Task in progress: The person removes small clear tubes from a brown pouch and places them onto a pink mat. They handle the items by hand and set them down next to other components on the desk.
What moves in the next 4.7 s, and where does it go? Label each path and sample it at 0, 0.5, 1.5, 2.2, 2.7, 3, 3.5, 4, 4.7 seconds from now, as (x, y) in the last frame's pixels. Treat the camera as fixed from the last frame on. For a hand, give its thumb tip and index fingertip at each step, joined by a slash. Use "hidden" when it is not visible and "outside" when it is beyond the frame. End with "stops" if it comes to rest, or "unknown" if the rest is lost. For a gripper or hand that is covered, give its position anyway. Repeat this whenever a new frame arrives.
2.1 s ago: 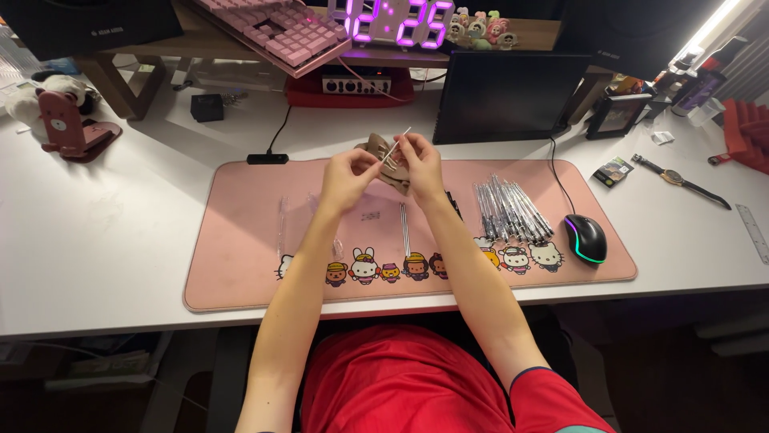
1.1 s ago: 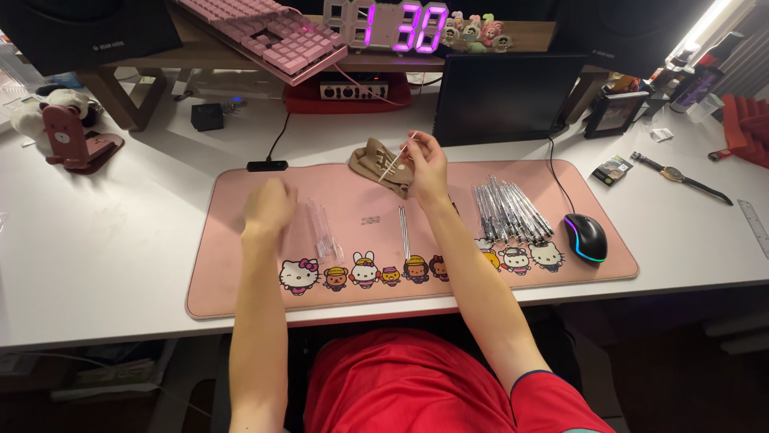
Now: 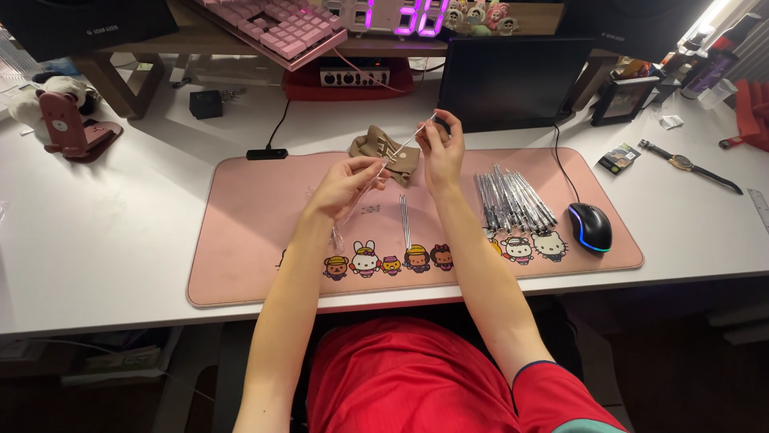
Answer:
brown cloth pouch: (384, 153) (384, 153) (384, 153) (384, 153) (384, 153) (384, 153) (384, 153) (373, 149) (396, 135)
clear plastic tube: (364, 192) (365, 191) (358, 182) (311, 177) (275, 203) (277, 207) (271, 223) stops
thin white stick: (412, 137) (410, 136) (366, 163) hidden hidden hidden hidden hidden hidden
small black pen part: hidden hidden (449, 190) (449, 190) (446, 186) (430, 186) (361, 128) (354, 121) hidden
left hand: (382, 165)/(386, 160) (382, 167)/(386, 163) (370, 151)/(372, 148) (330, 142)/(325, 136) (280, 191)/(274, 190) (283, 197)/(276, 195) (373, 137)/(373, 135) (353, 131)/(358, 136) (395, 147)/(395, 148)
right hand: (429, 122)/(437, 112) (428, 121)/(435, 110) (378, 145)/(374, 141) (445, 194)/(457, 195) (448, 206)/(455, 201) (439, 197)/(446, 195) (371, 144)/(371, 141) (379, 158)/(390, 148) (398, 132)/(397, 126)

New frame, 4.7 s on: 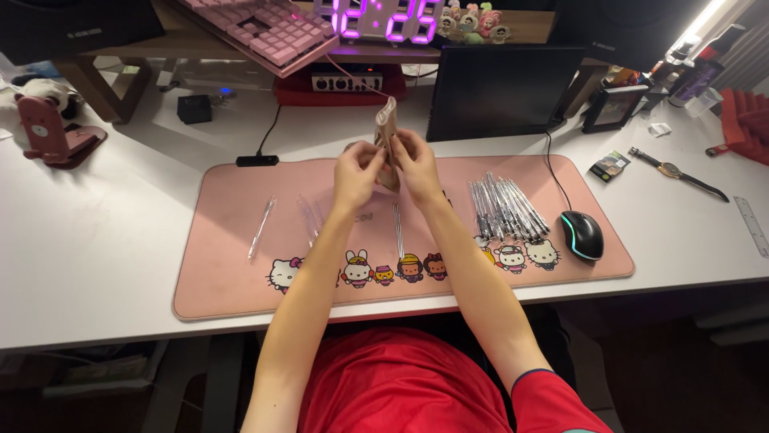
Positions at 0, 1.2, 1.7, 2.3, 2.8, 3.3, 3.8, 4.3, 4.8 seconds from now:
brown cloth pouch: (386, 142) (376, 160) (383, 161) (381, 163) (385, 162) (382, 158) (383, 164) stops
left hand: (386, 151)/(386, 152) (371, 151)/(370, 147) (368, 149)/(366, 144) (369, 147)/(367, 144) (377, 159)/(373, 155) (381, 159)/(379, 153) (377, 154)/(373, 147) (375, 152)/(371, 146) (369, 146)/(364, 139)
right hand: (389, 136)/(387, 130) (382, 148)/(378, 148) (391, 140)/(389, 144) (387, 144)/(386, 148) (395, 139)/(393, 145) (385, 147)/(385, 150) (383, 148)/(380, 153) (383, 149)/(380, 150) (374, 155)/(379, 153)

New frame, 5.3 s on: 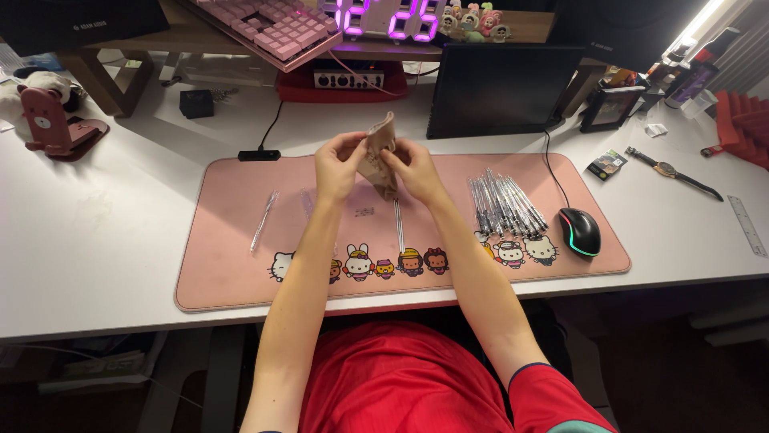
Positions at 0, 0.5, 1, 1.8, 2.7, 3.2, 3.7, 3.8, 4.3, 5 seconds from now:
left hand: (372, 141)/(368, 132) (378, 146)/(373, 141) (386, 153)/(381, 147) (386, 152)/(381, 158) (385, 152)/(380, 156) (381, 154)/(379, 158) (375, 147)/(383, 166) (377, 149)/(384, 167) (385, 155)/(382, 163) (384, 154)/(382, 162)
right hand: (375, 151)/(379, 149) (377, 151)/(381, 152) (385, 143)/(384, 142) (392, 142)/(387, 145) (393, 140)/(390, 143) stops

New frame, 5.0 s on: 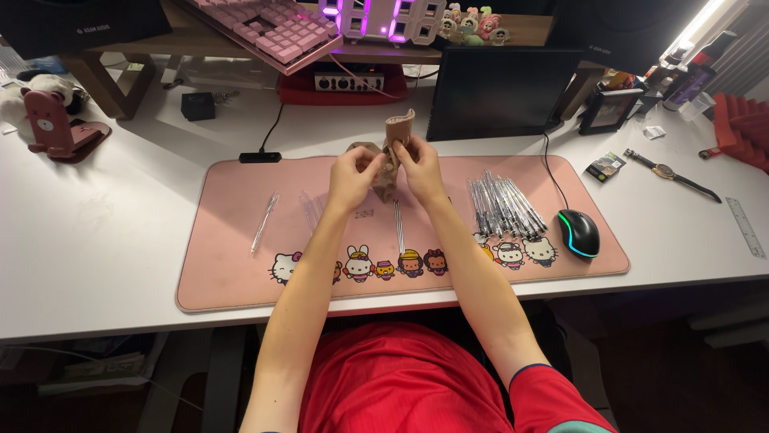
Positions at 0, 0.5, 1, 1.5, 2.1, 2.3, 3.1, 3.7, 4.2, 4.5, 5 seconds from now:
small black pen part: hidden hidden (383, 151) (374, 148) (362, 142) (358, 141) (372, 145) stops
left hand: (385, 156)/(383, 163) (385, 154)/(382, 160) (379, 151)/(382, 162) (369, 141)/(368, 146) (374, 146)/(372, 143) (352, 134)/(355, 132) (383, 151)/(375, 145) (377, 148)/(384, 167) (375, 144)/(381, 161) (368, 139)/(374, 157) (371, 140)/(376, 156)
right hand: (395, 141)/(394, 143) (395, 142)/(393, 143) (394, 142)/(393, 144) (382, 149)/(383, 153) (377, 153)/(380, 155) (377, 154)/(380, 152) (386, 147)/(384, 149) (398, 135)/(393, 137) (391, 143)/(391, 147) stops

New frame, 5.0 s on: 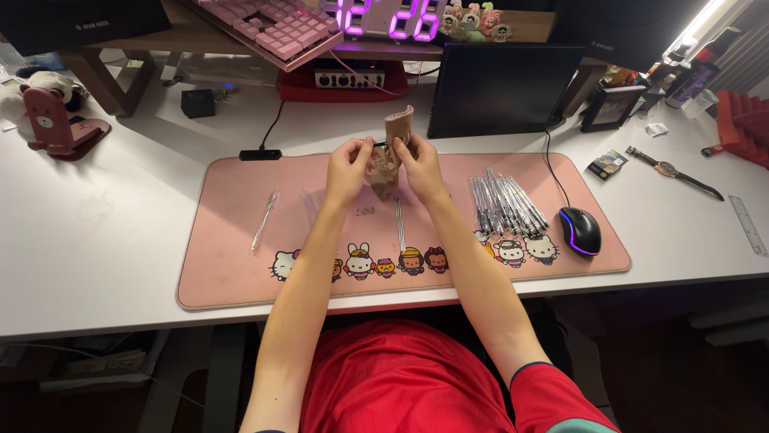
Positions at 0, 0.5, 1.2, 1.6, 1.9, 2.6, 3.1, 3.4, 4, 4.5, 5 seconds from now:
left hand: (371, 138)/(376, 154) (374, 141)/(376, 151) (376, 144)/(377, 150) (374, 142)/(375, 148) (381, 144)/(379, 148) (387, 151)/(382, 148) (373, 142)/(372, 143) (380, 145)/(377, 146) (380, 147)/(378, 144) (359, 134)/(362, 138) (383, 146)/(376, 151)

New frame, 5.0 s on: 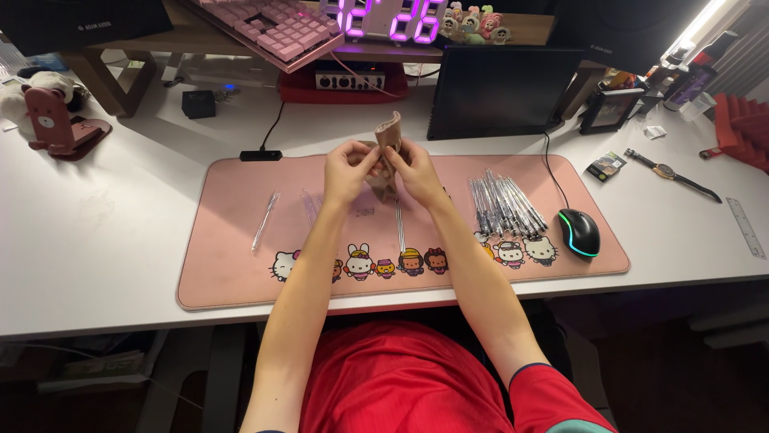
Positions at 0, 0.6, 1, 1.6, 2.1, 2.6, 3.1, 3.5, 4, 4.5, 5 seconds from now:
clear plastic tube: (266, 221) (266, 221) (266, 221) (266, 221) (259, 221) (272, 195) (361, 185) (373, 193) stops
small black pen part: (373, 146) (383, 148) (358, 116) (381, 143) (394, 134) (401, 138) (401, 135) (404, 138) (400, 139) (399, 144) (404, 147)
left hand: (383, 148)/(376, 152) (378, 149)/(379, 156) (350, 126)/(349, 132) (376, 150)/(371, 155) (293, 195)/(268, 190) (293, 159)/(281, 160) (375, 146)/(374, 140) (390, 164)/(389, 160) stops
right hand: (384, 146)/(383, 155) (393, 141)/(391, 149) (402, 121)/(407, 115) (383, 147)/(382, 139) (395, 139)/(396, 130) (402, 136)/(405, 128) (411, 127)/(413, 119) (413, 125)/(412, 119) (411, 126)/(409, 125) stops

